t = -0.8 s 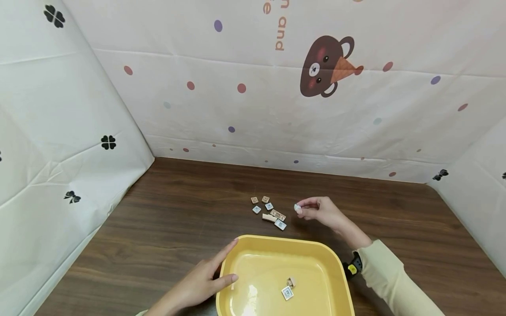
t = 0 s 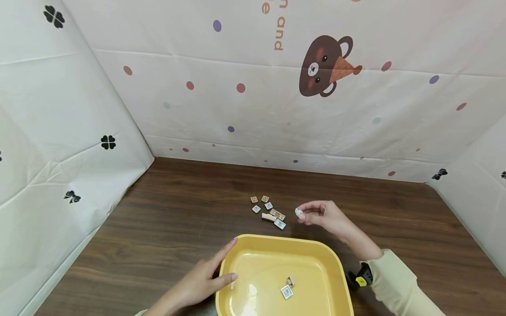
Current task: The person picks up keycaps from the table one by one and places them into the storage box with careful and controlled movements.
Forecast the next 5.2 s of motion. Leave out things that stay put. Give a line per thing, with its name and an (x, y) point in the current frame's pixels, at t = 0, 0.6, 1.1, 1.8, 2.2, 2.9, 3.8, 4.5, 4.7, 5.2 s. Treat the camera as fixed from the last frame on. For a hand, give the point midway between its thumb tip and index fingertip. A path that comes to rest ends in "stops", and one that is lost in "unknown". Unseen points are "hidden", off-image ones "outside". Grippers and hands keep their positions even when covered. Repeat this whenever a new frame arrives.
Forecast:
small white keycap: (299, 212) (301, 220) (302, 231) (300, 248) (297, 263) (296, 284) (297, 295) stops
right hand: (302, 216) (305, 224) (305, 235) (302, 253) (300, 269) (299, 290) (300, 298) (299, 288) (298, 279) (295, 261)

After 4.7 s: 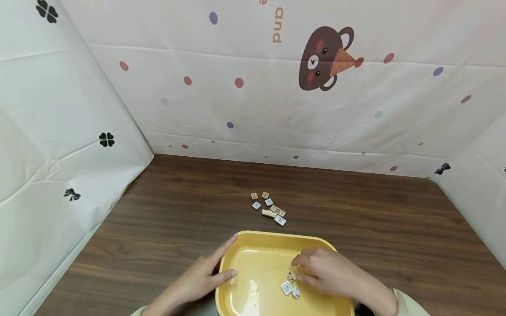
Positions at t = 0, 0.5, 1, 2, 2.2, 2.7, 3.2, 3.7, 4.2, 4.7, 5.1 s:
right hand: (298, 276) (295, 258) (294, 244) (293, 229) (292, 227) (286, 225) (283, 220) (284, 210) (287, 203) (289, 200) (287, 198)

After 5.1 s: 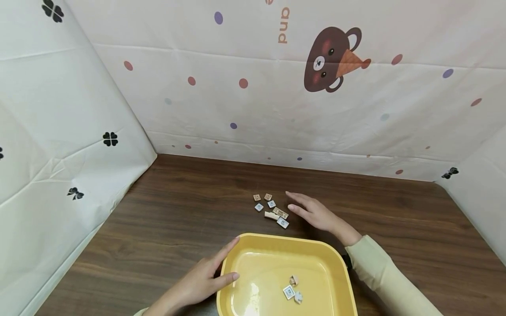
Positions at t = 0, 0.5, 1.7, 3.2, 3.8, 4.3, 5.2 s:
long beige keycap: (281, 213) (281, 213) (280, 213) (281, 213) (288, 211) (293, 209) (299, 213)
right hand: (290, 200) (288, 201) (283, 216) (286, 213) (293, 211) (299, 209) (308, 215)

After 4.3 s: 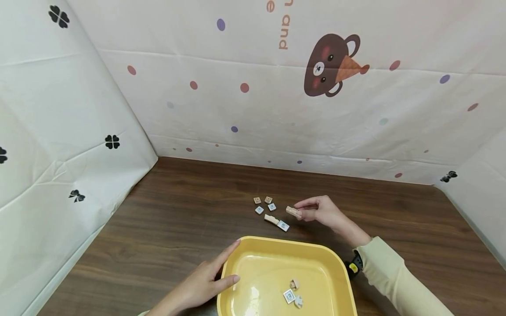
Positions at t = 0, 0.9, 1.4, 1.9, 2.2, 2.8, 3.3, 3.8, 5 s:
long beige keycap: (293, 212) (299, 216) (302, 224) (300, 237) (298, 247) (291, 264) (287, 274) (284, 278) (284, 278)
right hand: (299, 212) (308, 218) (310, 226) (306, 239) (304, 249) (295, 265) (291, 274) stops

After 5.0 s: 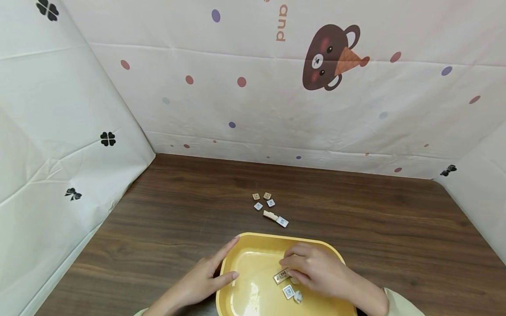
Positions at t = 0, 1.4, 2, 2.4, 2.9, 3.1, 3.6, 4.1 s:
right hand: (287, 272) (283, 247) (285, 232) (288, 225) (292, 216) unknown

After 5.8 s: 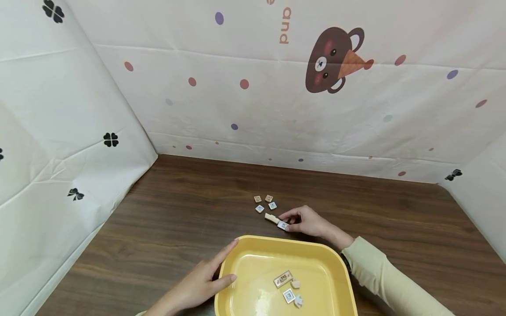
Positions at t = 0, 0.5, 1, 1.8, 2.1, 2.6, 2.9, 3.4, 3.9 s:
wide white keycap with blue print: (283, 226) (283, 226) (283, 226) (281, 227) (282, 225) (286, 224) (289, 222) (294, 223) (301, 229)
right hand: (285, 227) (286, 226) (282, 228) (286, 230) (287, 229) (290, 228) (294, 226) (300, 227) (305, 234)

